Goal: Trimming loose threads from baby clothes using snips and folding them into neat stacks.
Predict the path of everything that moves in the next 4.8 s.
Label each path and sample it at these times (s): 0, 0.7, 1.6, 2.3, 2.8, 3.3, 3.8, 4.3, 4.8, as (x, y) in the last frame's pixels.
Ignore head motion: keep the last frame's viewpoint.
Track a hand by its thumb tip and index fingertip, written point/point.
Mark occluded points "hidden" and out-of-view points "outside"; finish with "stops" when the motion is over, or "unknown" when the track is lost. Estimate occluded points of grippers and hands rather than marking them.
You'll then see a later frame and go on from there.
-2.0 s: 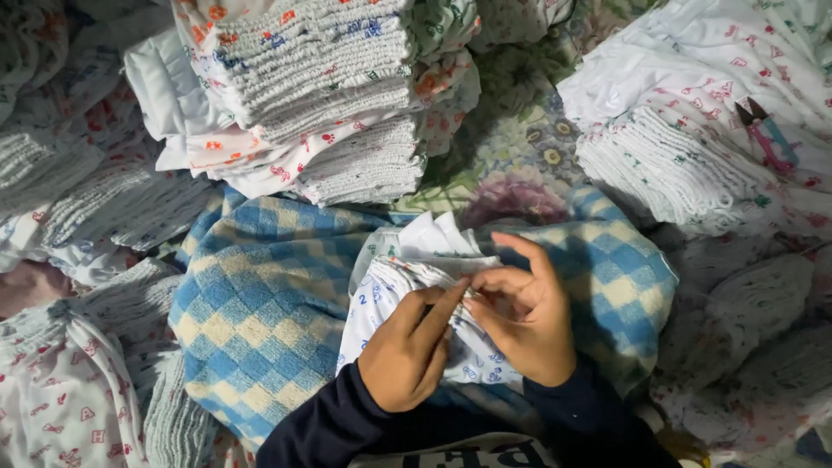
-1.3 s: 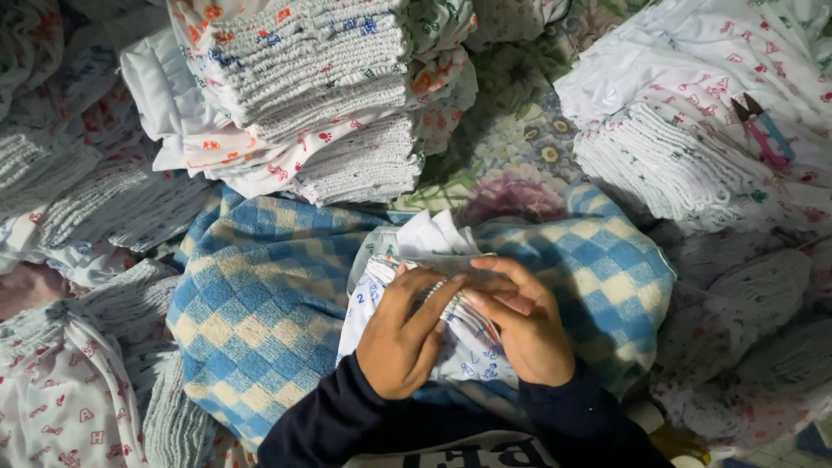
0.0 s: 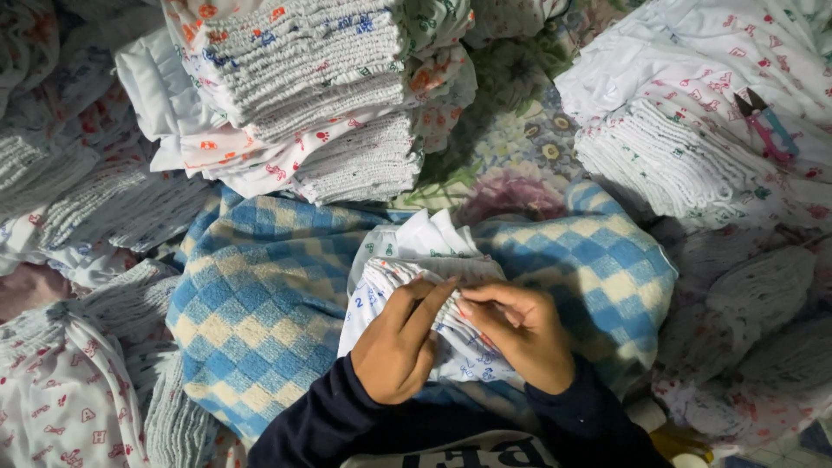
left hand: (424, 340)/(452, 283) (434, 328)/(453, 277) (420, 342)/(447, 290) (434, 326)/(457, 283) (416, 354)/(449, 295) (416, 351)/(449, 290) (426, 347)/(454, 288) (433, 336)/(448, 282) (417, 354)/(449, 292)
right hand: (468, 317)/(460, 298) (486, 279)/(464, 286) (491, 289)/(488, 267) (484, 296)/(463, 262) (491, 275)/(489, 260) (488, 288)/(489, 243) (468, 307)/(475, 256) (472, 300)/(455, 267) (479, 266)/(470, 252)

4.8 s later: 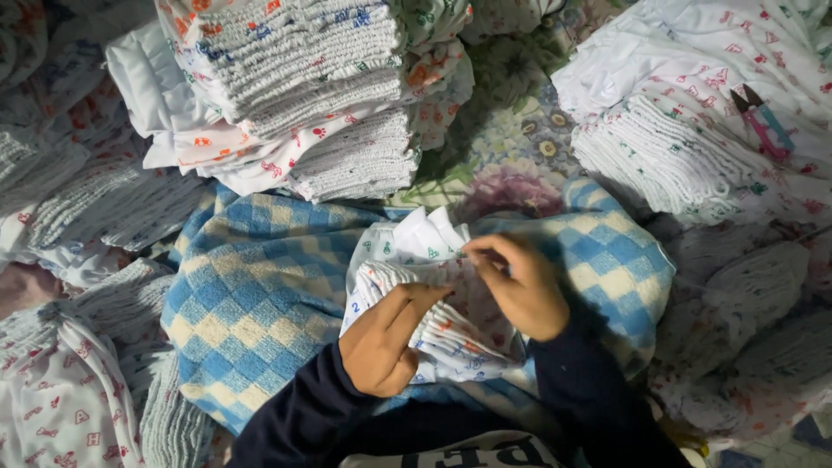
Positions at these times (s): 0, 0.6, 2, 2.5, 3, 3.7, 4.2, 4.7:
left hand: (412, 353)/(443, 290) (411, 353)/(438, 288) (411, 368)/(439, 304) (400, 372)/(436, 299) (409, 372)/(440, 296) (418, 354)/(437, 287) (400, 371)/(440, 301) (392, 369)/(428, 292)
right hand: (474, 264)/(464, 250) (483, 280)/(480, 262) (458, 279)/(445, 263) (471, 289)/(462, 268) (470, 291)/(481, 287) (466, 297)/(445, 298) (465, 265)/(462, 256) (480, 281)/(474, 251)

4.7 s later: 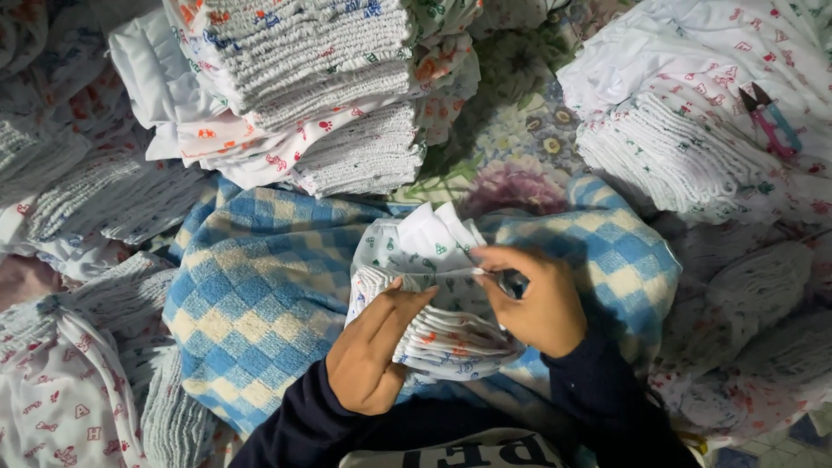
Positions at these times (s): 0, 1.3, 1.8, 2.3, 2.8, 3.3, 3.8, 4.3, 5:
small bundle of printed white baby pants: (429, 294) (431, 294) (422, 291) (429, 290) (425, 291) (428, 295) (445, 298) (454, 289) (442, 286)
left hand: (394, 370)/(432, 293) (398, 368)/(447, 300) (387, 380)/(425, 301) (395, 363)/(433, 284) (409, 357)/(444, 280) (416, 337)/(430, 271) (405, 334)/(453, 273) (425, 324)/(471, 260) (435, 319)/(452, 246)
right hand: (483, 282)/(477, 252) (510, 277)/(456, 285) (467, 285)/(439, 269) (483, 288)/(477, 276) (458, 299)/(471, 223) (461, 285)/(451, 238) (494, 263)/(458, 247) (769, 153)/(767, 154) (580, 288)/(573, 286)

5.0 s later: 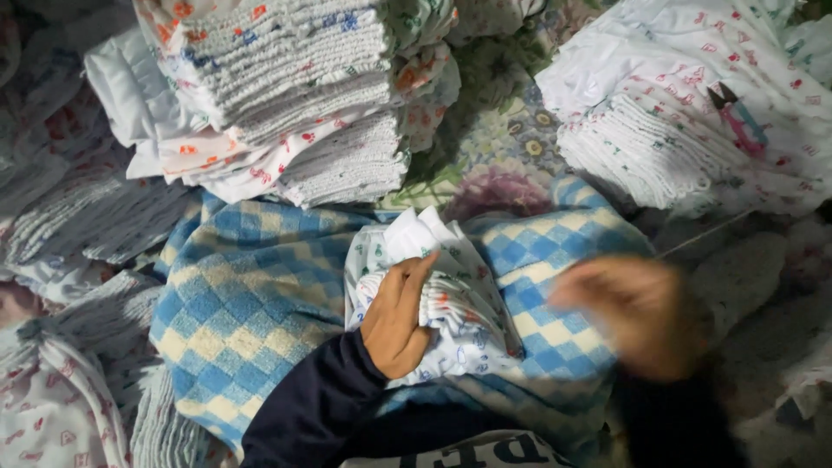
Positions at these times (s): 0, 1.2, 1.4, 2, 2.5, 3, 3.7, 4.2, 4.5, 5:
needle with white thread: (572, 296) (442, 350) (441, 351) (446, 355) (446, 358) (451, 362) (445, 358) (448, 353) (447, 350) (448, 320)
left hand: (422, 330)/(436, 257) (429, 332)/(435, 262) (425, 335)/(432, 260) (432, 332)/(441, 273) (430, 341)/(440, 275) (437, 348)/(449, 283) (443, 345)/(450, 284) (442, 344)/(450, 283) (438, 342)/(451, 281) (440, 345)/(451, 298)
right hand: (562, 294)/(556, 291) (443, 371)/(439, 366) (443, 374)/(440, 369) (450, 359)/(445, 351) (449, 389)/(448, 392) (455, 379)/(451, 380) (453, 363)/(447, 365) (458, 368)/(452, 351) (459, 368)/(457, 348) (450, 352)/(450, 323)

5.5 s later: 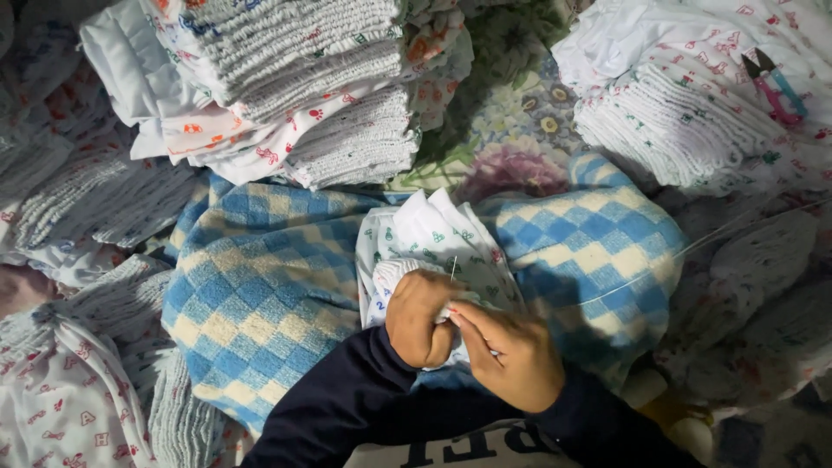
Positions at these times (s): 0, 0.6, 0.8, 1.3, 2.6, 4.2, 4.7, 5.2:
needle with white thread: (454, 270) (460, 265) (459, 261) (446, 278) (507, 240) (486, 289) (529, 284) (569, 279)
left hand: (452, 319)/(465, 289) (453, 321)/(469, 285) (453, 317)/(465, 279) (437, 313)/(449, 275) (420, 314)/(442, 290) (427, 311)/(447, 281) (413, 300)/(435, 278) (426, 305)/(443, 274)
right hand: (462, 326)/(457, 303) (471, 315)/(468, 294) (470, 313)/(468, 292) (451, 315)/(451, 294) (527, 236)/(525, 235) (492, 287)/(490, 293) unknown

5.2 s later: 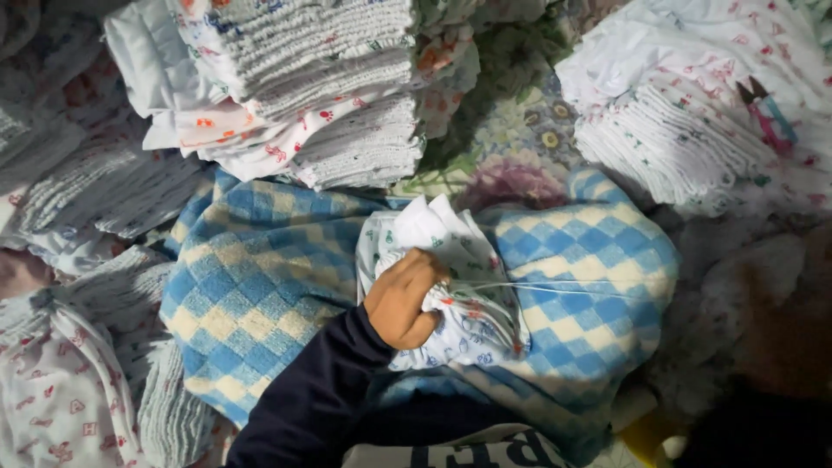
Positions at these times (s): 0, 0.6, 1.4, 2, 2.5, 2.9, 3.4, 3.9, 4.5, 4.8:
needle with white thread: (572, 289) (456, 281) (504, 285) (516, 287) (473, 269) (470, 277) (489, 273) (489, 278) (469, 293) (454, 277)
left hand: (432, 307)/(450, 277) (436, 299)/(456, 276) (472, 307)/(468, 279) (460, 310)/(466, 289) (465, 299)/(469, 276) (464, 290)/(464, 268) (457, 307)/(465, 286) (450, 315)/(459, 305) (447, 307)/(457, 287) (445, 303)/(455, 284)
right hand: (685, 252)/(737, 224) (482, 250)/(462, 265) (475, 285)/(526, 310) (484, 297)/(511, 308) (485, 268)/(476, 272) (485, 287)/(467, 293) (475, 282)/(474, 282) (472, 291)/(470, 289) (477, 296)/(472, 288) (462, 294)/(458, 300)

